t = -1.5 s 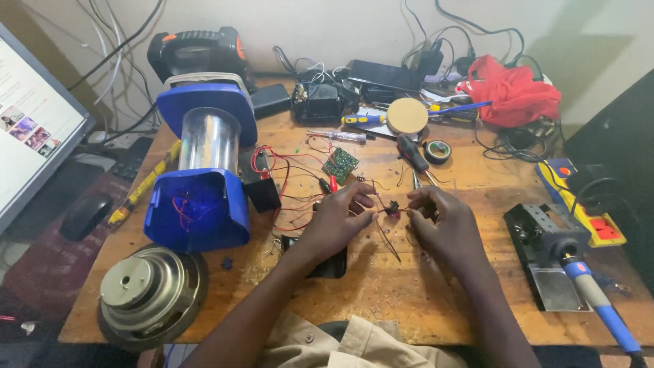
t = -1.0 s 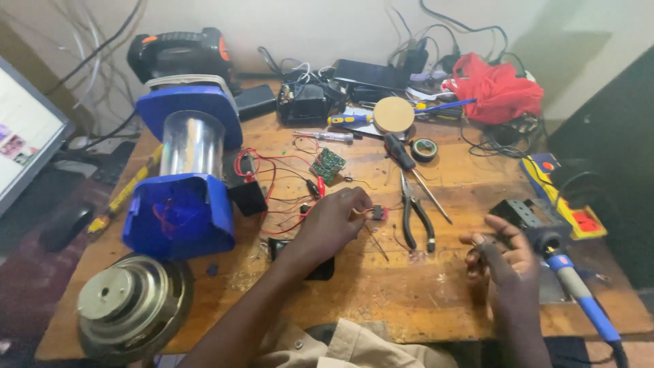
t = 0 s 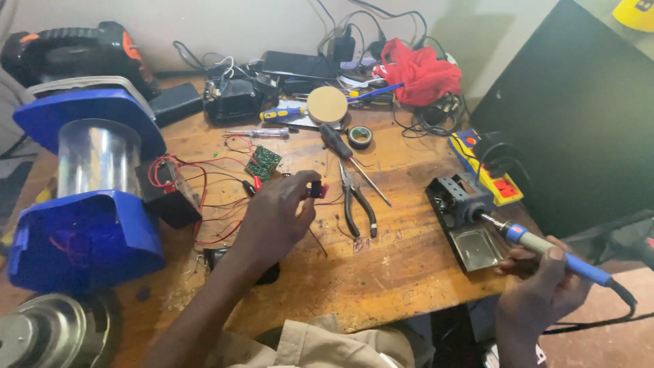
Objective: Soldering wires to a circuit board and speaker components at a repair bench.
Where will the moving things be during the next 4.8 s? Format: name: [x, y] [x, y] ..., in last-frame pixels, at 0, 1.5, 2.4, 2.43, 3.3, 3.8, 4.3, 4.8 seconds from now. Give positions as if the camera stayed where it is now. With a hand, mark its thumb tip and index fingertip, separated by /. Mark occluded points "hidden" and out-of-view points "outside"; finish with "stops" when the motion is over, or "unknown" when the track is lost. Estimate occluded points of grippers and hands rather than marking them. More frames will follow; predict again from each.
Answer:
blue soldering iron: [535, 244] [496, 212] [334, 213] [333, 213] [342, 214] [353, 216] stops
small black switch with wires: [317, 190] [271, 192] [305, 246] [305, 247] [313, 244] stops
left hand: [310, 200]/[320, 182] [267, 197]/[263, 191] [297, 247]/[295, 244] [298, 247]/[296, 244] [299, 246]/[302, 249] stops
right hand: [555, 249]/[547, 240] [459, 261]/[490, 221] [314, 255]/[329, 229] [314, 256]/[329, 230] [315, 254]/[336, 231] [320, 253]/[348, 236] stops

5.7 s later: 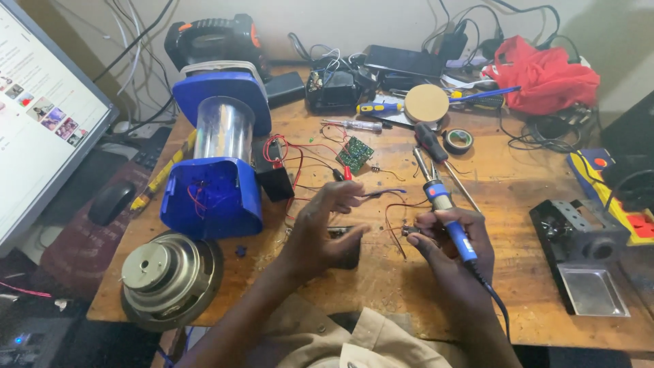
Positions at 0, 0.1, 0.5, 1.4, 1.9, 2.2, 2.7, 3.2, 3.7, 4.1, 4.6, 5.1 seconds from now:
blue soldering iron: [443, 205] [435, 206] [422, 213] [504, 213] [479, 193] [492, 198] [478, 199] [465, 194] [483, 192] [475, 191] [485, 187] [469, 190]
small black switch with wires: [410, 231] [405, 234] [398, 241] [461, 233] [443, 218] [451, 221] [454, 224] [447, 219] [449, 211] [439, 209] [430, 206] [433, 202]
thin silver solder wire: [285, 231] [285, 232] [284, 233] [293, 231] [349, 219] [391, 211] [416, 206] [409, 205] [409, 195] [410, 198] [411, 202] hidden
left hand: [366, 229]/[359, 189] [339, 221]/[337, 197] [282, 247]/[301, 219] [291, 249]/[298, 222] [315, 249]/[322, 219] [397, 221]/[402, 193] [420, 214]/[427, 198] [423, 207]/[423, 194] [418, 194]/[417, 180] [422, 198]/[421, 185] [419, 198]/[411, 189] [425, 207]/[413, 197]
right hand: [411, 239]/[439, 217] [409, 242]/[431, 220] [397, 252]/[413, 225] [466, 241]/[498, 218] [452, 220]/[469, 201] [461, 220]/[488, 202] [455, 232]/[466, 202] [455, 226]/[454, 203] [457, 220]/[477, 196] [451, 218]/[477, 201] [447, 222]/[489, 197] [432, 215]/[469, 197]

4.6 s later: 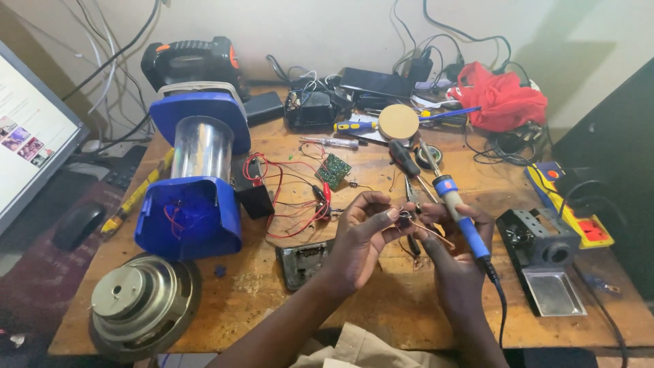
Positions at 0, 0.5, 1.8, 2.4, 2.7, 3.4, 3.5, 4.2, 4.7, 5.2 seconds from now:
blue soldering iron: [453, 201] [439, 204] [451, 204] [483, 200] [454, 194] [473, 184] [479, 179] [452, 193] [444, 202] [450, 198]
small black switch with wires: [405, 220] [407, 216] [408, 233] [409, 235] [411, 240] [416, 255] [413, 251] [401, 231] [407, 227] [411, 221]
thin silver solder wire: [387, 217] hidden [392, 223] [392, 223] [391, 226] [402, 237] [400, 236] [380, 216] [385, 215] [369, 200]
left hand: [395, 212]/[387, 204] [400, 221]/[388, 212] [399, 226]/[396, 211] [405, 228]/[399, 212] [407, 233]/[400, 216] [417, 250]/[416, 235] [417, 250]/[418, 235] [379, 208]/[392, 211] [386, 216]/[397, 214] [385, 219]/[400, 218]
right hand: [421, 235]/[457, 210] [407, 229]/[440, 211] [411, 245]/[450, 214] [454, 241]/[483, 210] [441, 230]/[460, 204] [449, 210]/[478, 193] [451, 202]/[484, 184] [435, 246]/[455, 204] [415, 239]/[449, 211] [419, 232]/[455, 207]

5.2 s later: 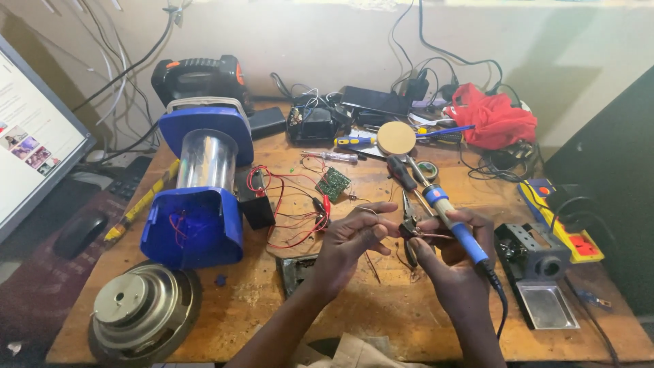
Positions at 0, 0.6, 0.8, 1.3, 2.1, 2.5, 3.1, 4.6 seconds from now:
blue soldering iron: [445, 210] [441, 211] [442, 209] [441, 216] [447, 208] [437, 212] [424, 215] [419, 217]
small black switch with wires: [408, 231] [405, 236] [403, 235] [403, 240] [396, 233] [392, 233] [387, 234] [392, 240]
thin silver solder wire: [368, 211] [388, 238] [386, 234] [392, 236] [383, 229] [369, 228] [353, 228] [353, 240]
right hand: [415, 242]/[449, 219] [415, 246]/[448, 219] [415, 247]/[449, 216] [411, 251]/[446, 226] [443, 231]/[451, 212] [410, 237]/[433, 228] [407, 239]/[421, 232] [395, 238]/[412, 232]

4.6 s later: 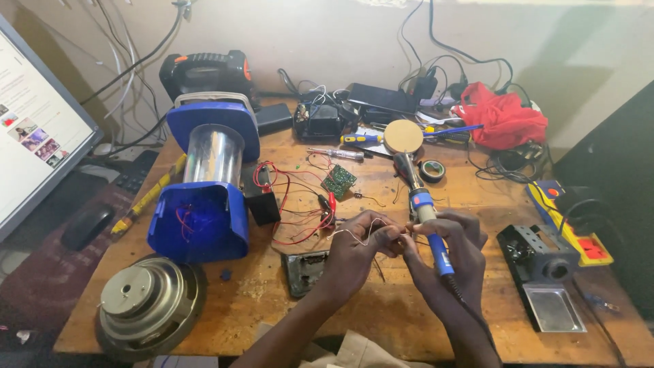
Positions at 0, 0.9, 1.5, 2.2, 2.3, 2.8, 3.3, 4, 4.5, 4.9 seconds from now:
blue soldering iron: [427, 216] [478, 216] [478, 219] [454, 252] [450, 261] [455, 271] [454, 271] [406, 204] [438, 196] [424, 200]
small black switch with wires: [400, 238] [392, 226] [392, 228] [381, 229] [380, 228] [380, 227] [379, 227] [393, 239] [392, 226] [390, 225]
thin silver solder wire: [360, 237] [360, 238] [355, 238] [349, 230] [348, 230] [348, 229] [350, 231] [359, 239] [370, 225] [369, 221]
left hand: [397, 228]/[397, 231] [384, 214]/[380, 216] [378, 214]/[376, 214] [371, 213]/[364, 215] [371, 213]/[364, 214] [369, 212]/[366, 214] [370, 212]/[365, 216] [387, 221]/[382, 218] [384, 225]/[373, 212] [381, 223]/[371, 213]
right hand: [403, 236]/[420, 230] [444, 236]/[473, 231] [433, 248]/[474, 236] [460, 267]/[464, 258] [459, 272]/[462, 264] [465, 280]/[465, 279] [464, 279]/[464, 281] [402, 224]/[401, 203] [424, 208]/[443, 192] [409, 215]/[426, 198]

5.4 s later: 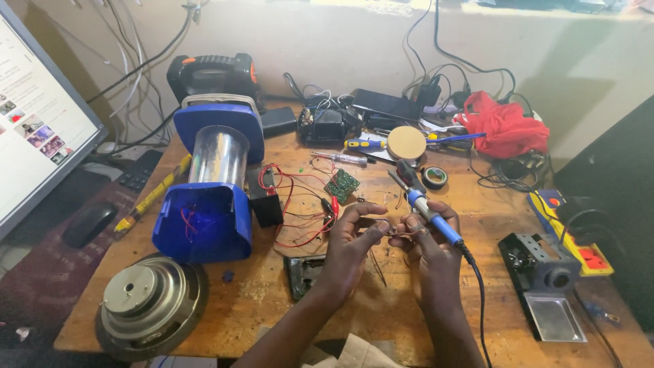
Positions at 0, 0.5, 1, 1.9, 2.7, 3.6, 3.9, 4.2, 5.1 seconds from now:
blue soldering iron: [424, 208] [426, 208] [424, 210] [428, 207] [431, 221] [428, 211] [427, 212] [420, 216] [495, 273]
thin silver solder wire: [375, 220] [372, 229] [372, 231] [373, 221] [374, 221] [357, 213] [357, 220] [367, 219] [351, 211]
left hand: [385, 223]/[385, 212] [382, 233]/[389, 210] [379, 231]/[390, 208] [360, 217]/[365, 213] [376, 226]/[384, 214] [366, 215]/[364, 209] [377, 223]/[378, 219] [380, 224]/[381, 222] [361, 212]/[359, 211]
right hand: [410, 221]/[429, 205] [414, 223]/[430, 204] [412, 224]/[430, 204] [413, 225]/[432, 205] [405, 239]/[431, 235] [401, 243]/[431, 214] [400, 238]/[431, 218] [400, 237]/[427, 217] [510, 291]/[508, 282]

